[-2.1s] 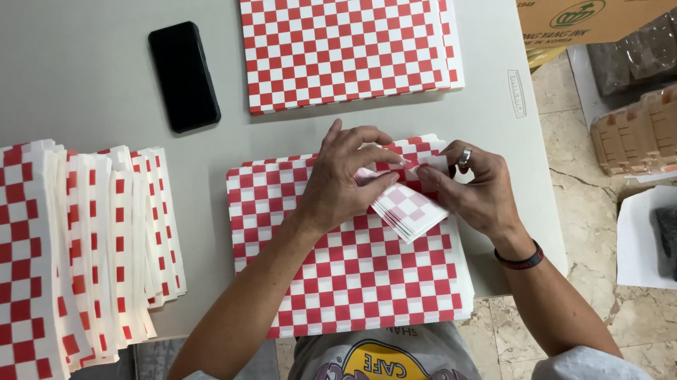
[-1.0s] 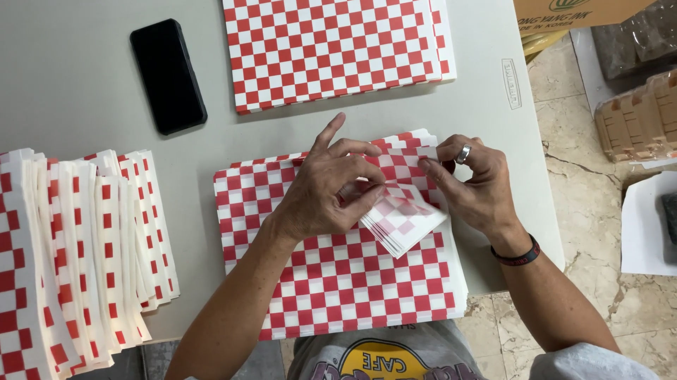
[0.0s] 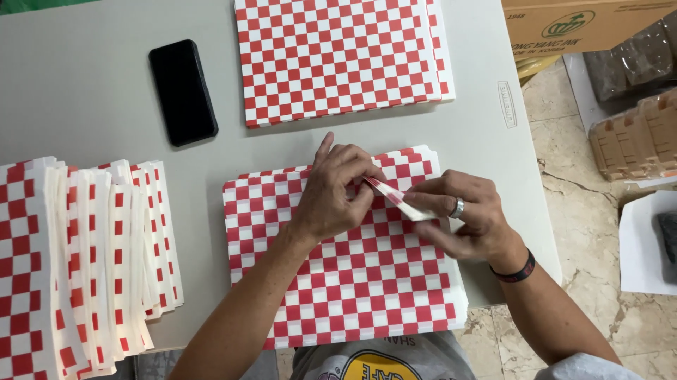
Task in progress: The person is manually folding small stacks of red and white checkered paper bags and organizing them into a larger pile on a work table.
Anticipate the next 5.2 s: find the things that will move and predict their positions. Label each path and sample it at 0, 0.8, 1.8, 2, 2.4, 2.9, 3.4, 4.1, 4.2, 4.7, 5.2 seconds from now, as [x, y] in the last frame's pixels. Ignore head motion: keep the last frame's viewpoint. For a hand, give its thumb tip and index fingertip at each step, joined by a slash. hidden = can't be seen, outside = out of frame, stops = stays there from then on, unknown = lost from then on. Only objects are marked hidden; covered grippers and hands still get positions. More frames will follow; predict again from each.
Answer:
left hand: [367, 187]/[382, 182] [388, 186]/[371, 188] [387, 183]/[376, 189] [386, 181]/[379, 182] [384, 173]/[368, 193] [385, 180]/[369, 192] [386, 178]/[377, 161] [384, 177]/[368, 190] [384, 178]/[370, 188] [384, 174]/[369, 189] [385, 180]/[379, 169]
right hand: [412, 223]/[404, 198] [440, 194]/[411, 164] [451, 191]/[420, 156] [467, 183]/[434, 146] [449, 182]/[419, 158] [455, 187]/[425, 150] [462, 186]/[428, 149] [453, 190]/[420, 155] [465, 185]/[431, 147] [447, 186]/[416, 160] [438, 189]/[439, 150]

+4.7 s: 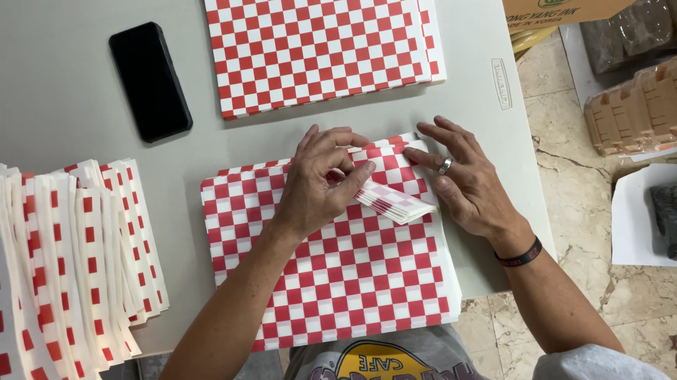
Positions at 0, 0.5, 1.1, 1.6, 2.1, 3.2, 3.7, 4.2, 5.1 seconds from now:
left hand: [371, 167]/[355, 184] [372, 173]/[365, 161] [372, 173]/[370, 159] [362, 155]/[365, 172] [368, 162]/[360, 183] [371, 168]/[354, 182] [375, 167]/[356, 185] [374, 168]/[359, 163] [370, 161]/[359, 173]
right hand: [438, 178]/[405, 150] [429, 181]/[429, 139] [420, 176]/[427, 179] [492, 218]/[447, 179] [434, 170]/[408, 149] [437, 182]/[403, 153] [440, 173]/[409, 149] [455, 173]/[418, 140] [452, 171]/[415, 148]

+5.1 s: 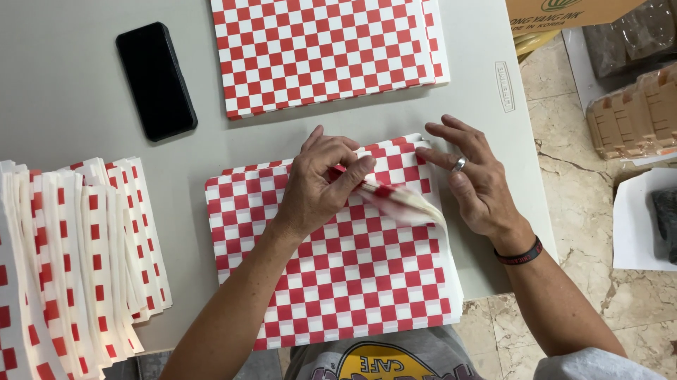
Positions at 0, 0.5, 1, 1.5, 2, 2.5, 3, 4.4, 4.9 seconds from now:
left hand: [373, 162]/[362, 173] [378, 175]/[360, 183] [376, 169]/[359, 186] [377, 176]/[367, 163] [376, 177]/[372, 173] [355, 157]/[354, 182] [380, 178]/[359, 183] [381, 178]/[371, 152] [377, 174]/[359, 183]
right hand: [455, 172]/[418, 149] [440, 183]/[407, 155] [444, 176]/[412, 152] [461, 178]/[427, 135] [462, 177]/[427, 140] [460, 174]/[421, 145] [433, 186]/[403, 156] [474, 189]/[430, 136] [434, 198]/[404, 169]

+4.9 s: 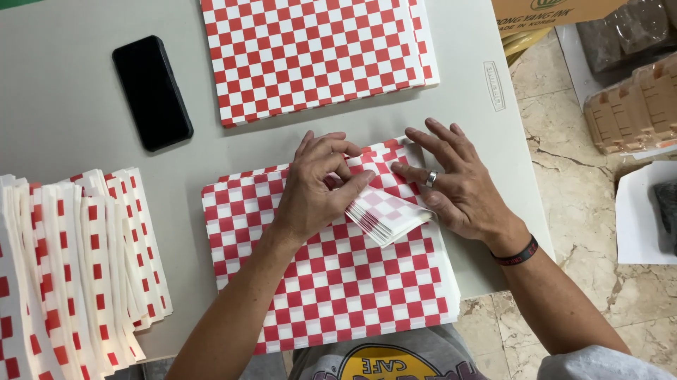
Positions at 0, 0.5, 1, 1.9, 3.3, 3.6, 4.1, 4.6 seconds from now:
left hand: [369, 175]/[352, 185] [363, 165]/[351, 181] [369, 174]/[351, 184] [371, 177]/[360, 171] [361, 170]/[349, 191] [369, 177]/[352, 187] [364, 168]/[349, 190] [371, 178]/[354, 183]
right hand: [425, 198]/[396, 170] [437, 180]/[403, 160] [445, 183]/[409, 151] [453, 176]/[424, 136] [429, 174]/[407, 156] [418, 185]/[396, 165] [439, 171]/[406, 158] [438, 181]/[404, 153]

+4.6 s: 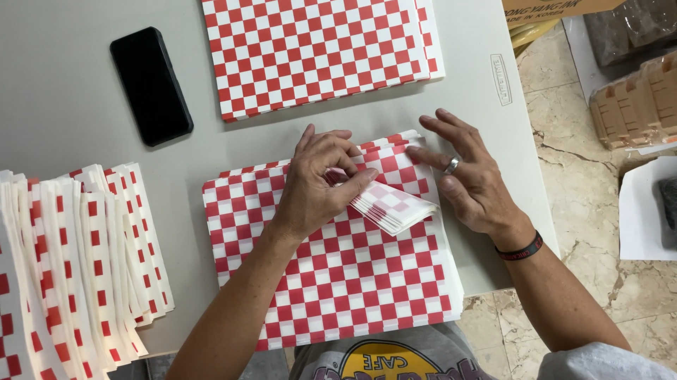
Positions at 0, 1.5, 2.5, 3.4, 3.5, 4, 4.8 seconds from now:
bundle of red and white checkered paper bags: [331, 247] [331, 247] [332, 257] [343, 271] [344, 235] [343, 199] [336, 210]
left hand: [374, 175]/[356, 180] [374, 167]/[356, 182] [347, 185]/[356, 156] [174, 315]/[173, 283] [196, 301]/[200, 259] [215, 277]/[221, 252] [218, 270]/[201, 235]
right hand: [443, 178]/[408, 150] [437, 177]/[404, 158] [424, 201]/[424, 207] [521, 227]/[530, 201] [504, 217]/[511, 188] [479, 196]/[491, 164] [473, 199]/[472, 176]

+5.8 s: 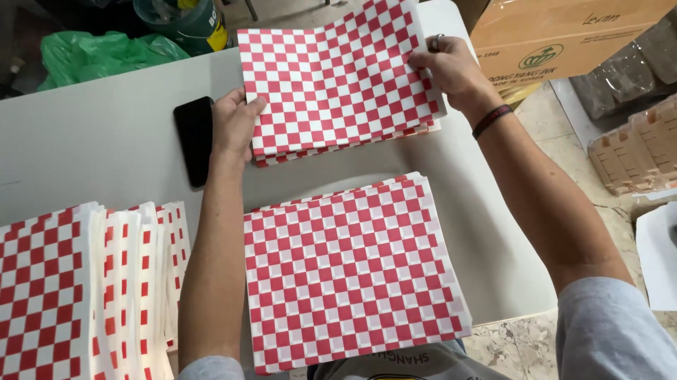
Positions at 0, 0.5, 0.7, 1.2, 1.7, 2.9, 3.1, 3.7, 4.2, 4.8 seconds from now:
black smartphone: [200, 141] [200, 141] [200, 141] [200, 141] [200, 141] [200, 141] [200, 141] [199, 141] [344, 62] [345, 76]
left hand: [264, 94]/[259, 95] [278, 104]/[269, 110] [276, 107]/[253, 105] [342, 160]/[330, 108] [340, 24]/[329, 24] [250, 101]/[252, 85] [250, 113]/[249, 99] [219, 131]/[173, 119] [368, 64]/[328, 29] [375, 72]/[327, 37]
right hand: [406, 54]/[414, 52] [408, 69]/[412, 70] [409, 70]/[417, 67] [373, 114]/[388, 104] [342, 161]/[352, 169] [440, 116]/[438, 105] [433, 106]/[434, 91] [405, 40]/[400, 23] [443, 24]/[437, 13] [461, 16]/[449, 14]

